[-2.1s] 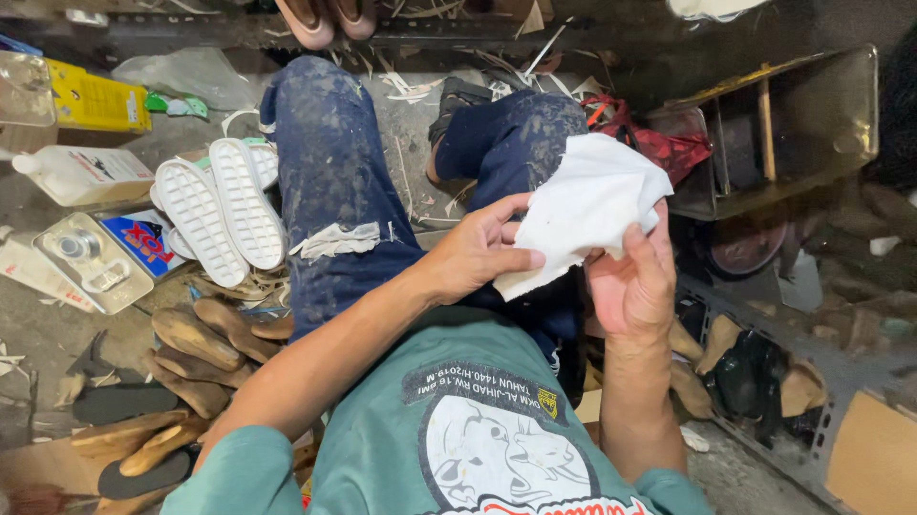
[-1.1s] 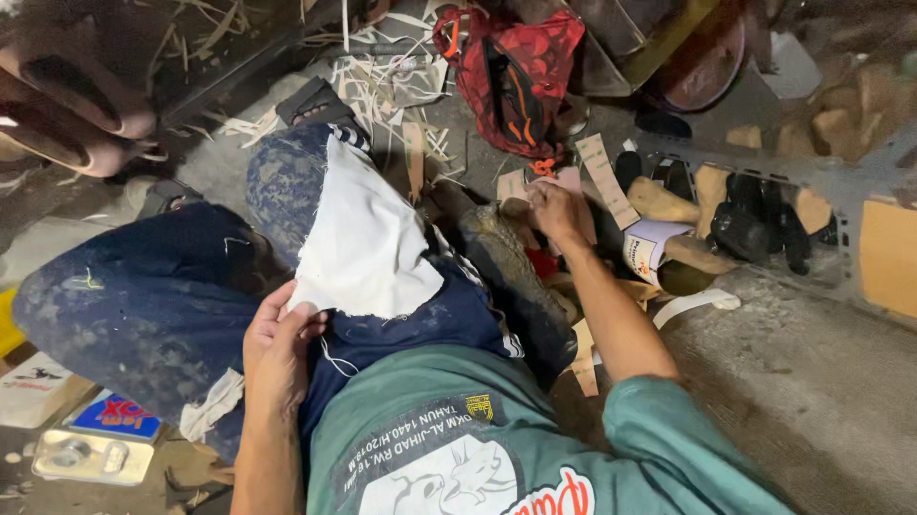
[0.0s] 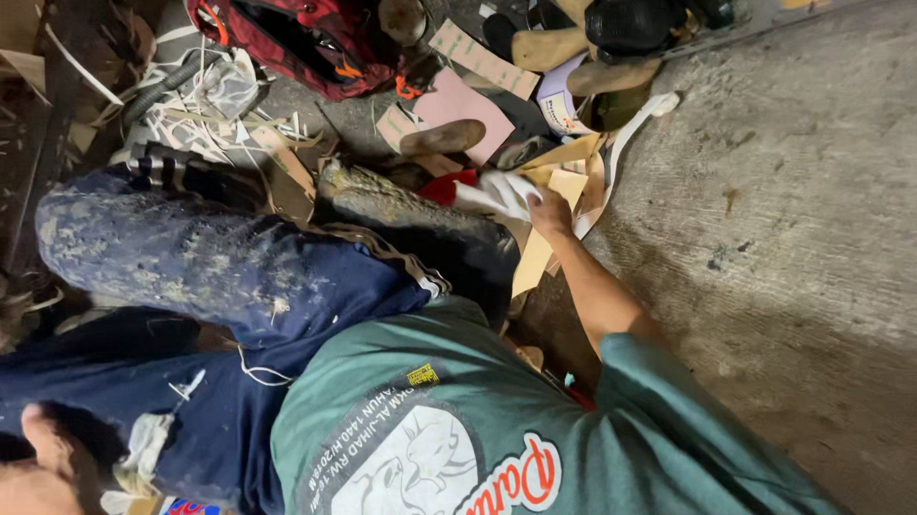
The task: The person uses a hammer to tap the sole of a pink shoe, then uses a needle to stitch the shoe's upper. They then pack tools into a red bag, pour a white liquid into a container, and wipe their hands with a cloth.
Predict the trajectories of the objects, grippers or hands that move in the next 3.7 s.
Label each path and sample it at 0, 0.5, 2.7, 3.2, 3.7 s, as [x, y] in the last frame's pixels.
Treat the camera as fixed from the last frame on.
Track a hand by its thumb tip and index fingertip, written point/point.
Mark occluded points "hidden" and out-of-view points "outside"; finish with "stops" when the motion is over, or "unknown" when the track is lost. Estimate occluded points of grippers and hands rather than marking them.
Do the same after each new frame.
white cloth: [502, 193] [510, 190] [491, 132] stops
tan scrap sheets: [559, 193] [559, 193] [548, 176] [547, 169] [531, 204]
left hand: [30, 406]/[25, 460] outside/[4, 472] unknown
right hand: [527, 197]/[532, 198] [533, 198]/[534, 191] [509, 198]/[518, 184] [538, 177]/[535, 176] [580, 138]/[622, 115]

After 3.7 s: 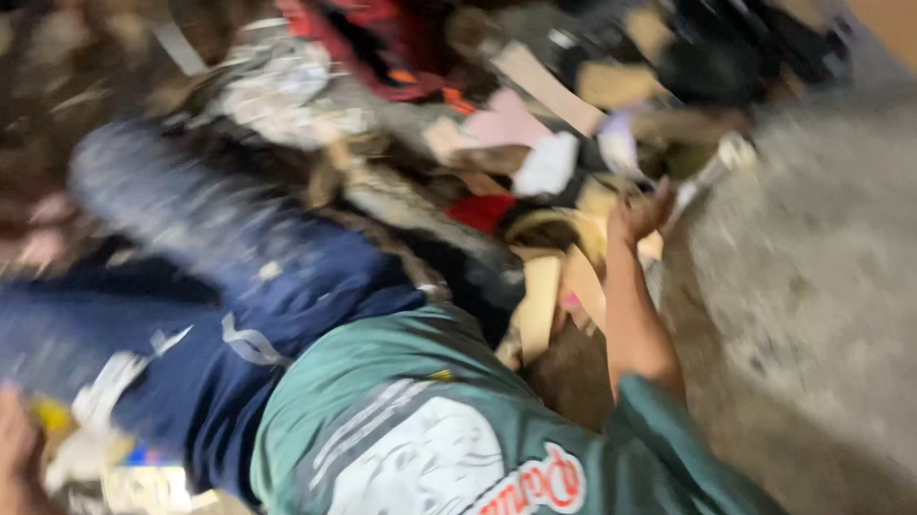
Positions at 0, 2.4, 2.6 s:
left hand: [29, 385]/[39, 370] [362, 409]/[353, 416] [358, 414]/[350, 418]
right hand: [631, 186]/[681, 170] [157, 160]/[141, 149] outside

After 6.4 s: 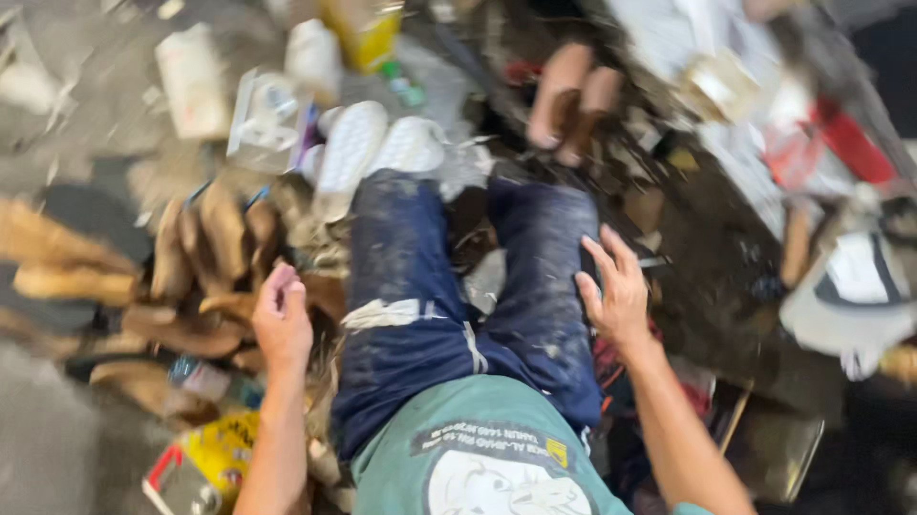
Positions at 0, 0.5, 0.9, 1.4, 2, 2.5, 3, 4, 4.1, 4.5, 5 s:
red camouflage bag: [613, 375] [653, 370] [652, 375] [704, 406] [808, 369] [606, 226] [592, 254] [587, 241] [592, 237] [616, 234] [603, 230]
left hand: [301, 295]/[286, 276] [435, 246]/[399, 208] [464, 238]/[435, 200] [443, 240]/[424, 207] [673, 352]/[711, 268] [545, 237]/[533, 179] [547, 229]/[538, 179] [537, 248]/[527, 171] [548, 255]/[531, 169] [560, 227]/[570, 154] [550, 211]/[557, 144]
right hand: [577, 278]/[587, 245] [609, 409]/[606, 400] [645, 401]/[653, 412] [751, 447]/[735, 444] outside/[914, 452] [658, 272]/[664, 234] [582, 358]/[560, 344] [581, 251]/[573, 244] [586, 240]/[576, 233] [619, 229]/[619, 215] [619, 268]/[609, 240]

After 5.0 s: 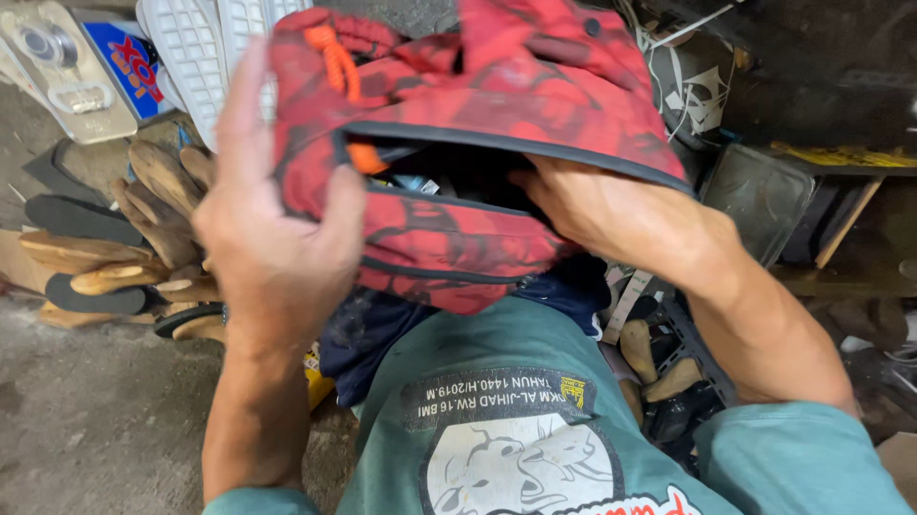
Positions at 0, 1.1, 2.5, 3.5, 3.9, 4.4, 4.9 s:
red camouflage bag: [466, 150] [440, 153] [436, 149] [492, 180] [481, 173] [470, 188] [473, 188]
left hand: [328, 184]/[247, 63] [313, 210]/[222, 111] [324, 193]/[247, 94] [501, 335]/[525, 309] [515, 337]/[519, 327] [491, 375]/[498, 354] [489, 377]/[501, 356]
right hand: [534, 183]/[509, 137] [537, 148]/[524, 121] [480, 150]/[462, 124] [596, 202]/[616, 204] [539, 255]/[528, 219] [515, 215]/[508, 198] [550, 197]/[552, 164]

